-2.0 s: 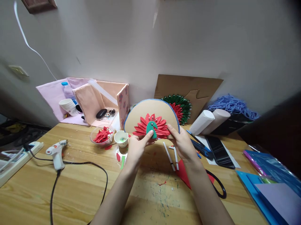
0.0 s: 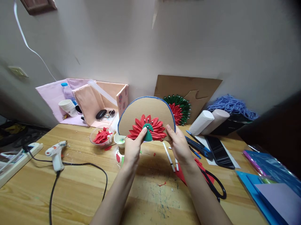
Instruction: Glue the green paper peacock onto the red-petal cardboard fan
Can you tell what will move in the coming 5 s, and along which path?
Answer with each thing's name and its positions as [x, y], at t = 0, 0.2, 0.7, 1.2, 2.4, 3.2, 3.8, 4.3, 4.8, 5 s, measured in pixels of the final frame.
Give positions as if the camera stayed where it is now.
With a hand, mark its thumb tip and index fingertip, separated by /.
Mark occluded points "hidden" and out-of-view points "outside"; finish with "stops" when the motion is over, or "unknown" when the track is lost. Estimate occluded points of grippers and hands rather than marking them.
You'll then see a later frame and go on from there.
cardboard fan with red petals and green peacock: [147, 118] [146, 118] [147, 126] [151, 134] [152, 134] [151, 134] [152, 134] [152, 135] [156, 137] [157, 138]
left hand: [147, 128]/[145, 126] [144, 128]/[144, 128] [147, 130]/[145, 126] [151, 136]/[150, 134] [152, 136]/[151, 134] [153, 136]/[152, 135] [153, 137]/[152, 135] [153, 137]/[152, 135] [155, 140]/[155, 139] [156, 141]/[155, 141]
right hand: [167, 125]/[163, 119] [166, 126]/[161, 120] [166, 129]/[164, 127] [164, 136]/[161, 136] [164, 136]/[161, 136] [164, 139]/[161, 140] [164, 140]/[163, 141] [165, 140]/[163, 140] [167, 137]/[163, 136] [167, 138]/[164, 138]

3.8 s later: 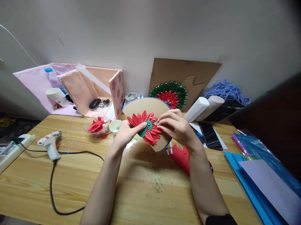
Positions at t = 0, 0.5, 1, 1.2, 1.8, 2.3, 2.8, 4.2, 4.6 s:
cardboard fan with red petals and green peacock: [147, 121] [147, 121] [151, 123] [151, 125] [152, 125] [153, 126] [153, 128] [156, 131] [156, 133]
left hand: [148, 123]/[147, 122] [148, 123]/[147, 122] [150, 127]/[150, 126] [151, 127]/[150, 127] [151, 128]/[150, 128] [152, 127]/[151, 128] [152, 129]/[152, 127] [151, 131]/[150, 131] [150, 132]/[149, 132]
right hand: [159, 126]/[158, 127] [159, 125]/[157, 126] [162, 123]/[158, 122] [161, 124]/[159, 124] [161, 125]/[159, 125] [163, 126]/[160, 126] [163, 127]/[161, 128] [165, 129]/[163, 130] [171, 124]/[168, 124]

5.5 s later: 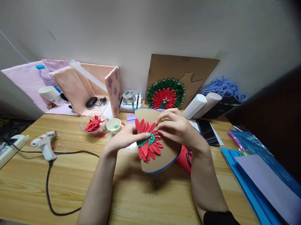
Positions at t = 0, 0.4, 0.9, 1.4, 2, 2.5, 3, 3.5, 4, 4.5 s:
cardboard fan with red petals and green peacock: [156, 139] [157, 139] [143, 112] [136, 104] [141, 102] [140, 107] [144, 110] [143, 110] [142, 110] [140, 109]
left hand: [152, 135]/[148, 139] [151, 135]/[150, 136] [139, 115]/[141, 117] [136, 112]/[137, 114] [113, 107]/[117, 107] [125, 112]/[126, 111] [131, 113]/[131, 113] [129, 113]/[130, 112] [125, 113]/[126, 112] [124, 112]/[125, 111]
right hand: [159, 130]/[156, 130] [162, 128]/[160, 130] [186, 104]/[179, 106] [157, 111]/[153, 109] [162, 109]/[157, 107] [158, 111]/[158, 109] [157, 114]/[156, 115] [176, 104]/[176, 106] [160, 114]/[158, 110] [197, 102]/[199, 102]

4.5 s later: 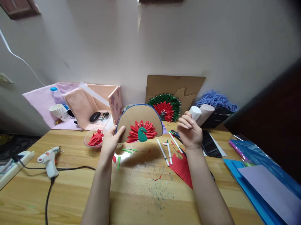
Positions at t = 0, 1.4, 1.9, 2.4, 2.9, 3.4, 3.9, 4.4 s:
cardboard fan with red petals and green peacock: [140, 123] [142, 116] [142, 116] [142, 117] [142, 117] [139, 118] [141, 120] [138, 122]
left hand: [126, 127]/[126, 125] [143, 130]/[140, 130] [142, 130]/[136, 132] [142, 131]/[137, 131] [141, 130]/[139, 131] [137, 127]/[137, 128] [140, 128]/[140, 128] [132, 126]/[136, 127]
right hand: [188, 116]/[190, 116] [161, 120]/[157, 118] [160, 120]/[157, 119] [161, 121]/[157, 119] [160, 121]/[156, 118] [160, 120]/[157, 117] [144, 134]/[145, 127] [144, 134]/[142, 131]

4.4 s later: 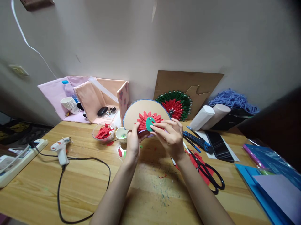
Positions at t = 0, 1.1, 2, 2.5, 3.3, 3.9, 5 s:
cardboard fan with red petals and green peacock: [147, 118] [149, 116] [147, 117] [109, 160] [53, 171] [49, 170] [56, 190]
white hot glue gun: [61, 148] [61, 148] [61, 148] [61, 148] hidden hidden [98, 136]
left hand: [141, 122]/[144, 123] [139, 121]/[142, 126] [136, 123]/[143, 124] [91, 185]/[90, 183] [36, 204]/[44, 188] [36, 201]/[40, 189] [43, 217]/[37, 210]
right hand: [152, 131]/[151, 127] [156, 131]/[153, 128] [156, 134]/[156, 125] [152, 141]/[153, 138] [56, 182]/[62, 177] [53, 182]/[58, 176] [96, 151]/[99, 149]

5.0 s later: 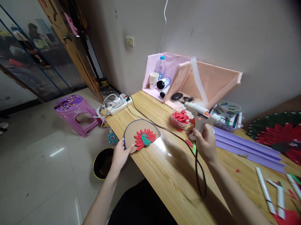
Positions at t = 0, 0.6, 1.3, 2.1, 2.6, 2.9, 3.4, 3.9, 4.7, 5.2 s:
cardboard fan with red petals and green peacock: [141, 134] [142, 134] [143, 134] [143, 135] [133, 118] [156, 118] [166, 116] [166, 118] [164, 122] [163, 123]
white hot glue gun: [201, 116] [183, 146] [176, 151] [189, 143] [196, 129] [231, 134] [229, 127] [215, 125] [204, 126] [203, 126]
left hand: [135, 145]/[129, 138] [146, 145]/[147, 139] [144, 144]/[144, 137] [134, 134]/[129, 134] [122, 130]/[122, 125] [142, 131]/[139, 123] [152, 131]/[152, 128] [152, 129]/[150, 129] [151, 129]/[150, 125] [150, 130]/[149, 127]
right hand: [193, 128]/[192, 128] [181, 156]/[178, 159] [175, 159]/[173, 165] [188, 152]/[182, 155] [178, 138]/[178, 137] [190, 135]/[192, 131] [195, 130]/[194, 133] [191, 126]/[190, 130] [185, 127]/[184, 131] [183, 127]/[182, 131]

